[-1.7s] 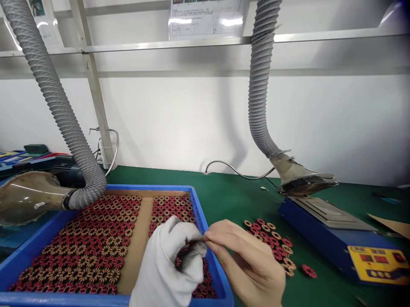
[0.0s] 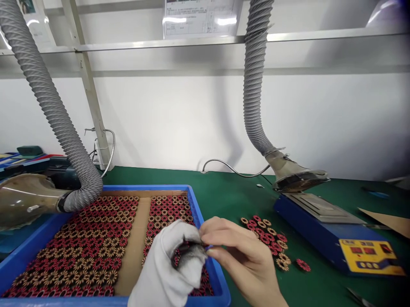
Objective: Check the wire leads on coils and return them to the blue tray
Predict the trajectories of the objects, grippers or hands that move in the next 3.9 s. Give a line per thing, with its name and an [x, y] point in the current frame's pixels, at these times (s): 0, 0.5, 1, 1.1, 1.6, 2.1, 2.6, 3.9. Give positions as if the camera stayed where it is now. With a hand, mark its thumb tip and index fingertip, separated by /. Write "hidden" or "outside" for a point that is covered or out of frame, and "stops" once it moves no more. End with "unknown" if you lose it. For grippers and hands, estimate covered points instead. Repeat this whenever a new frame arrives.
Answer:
red wire-wound ring coil: [201, 244] [203, 243] [205, 242] [205, 242] [206, 243] [199, 234] [193, 226] [189, 234]
left hand: [189, 248]/[203, 246] [188, 247]/[203, 243] [198, 250]/[207, 248] [194, 248]/[205, 242] [194, 247]/[205, 242] [204, 253]/[207, 246] [193, 224]/[191, 209] [175, 223]/[179, 209]
right hand: [206, 249]/[203, 244] [217, 235]/[217, 249] [219, 245]/[214, 251] [217, 243]/[216, 254] [208, 245]/[202, 244] [226, 225]/[227, 237] [192, 239]/[187, 217] [190, 235]/[184, 222]

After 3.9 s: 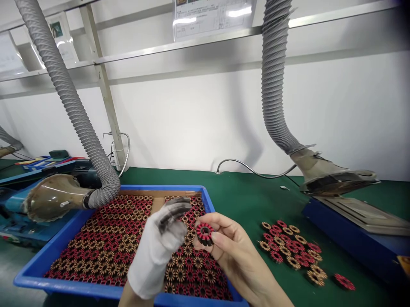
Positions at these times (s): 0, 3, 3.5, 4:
red wire-wound ring coil: [205, 234] hidden hidden [152, 225]

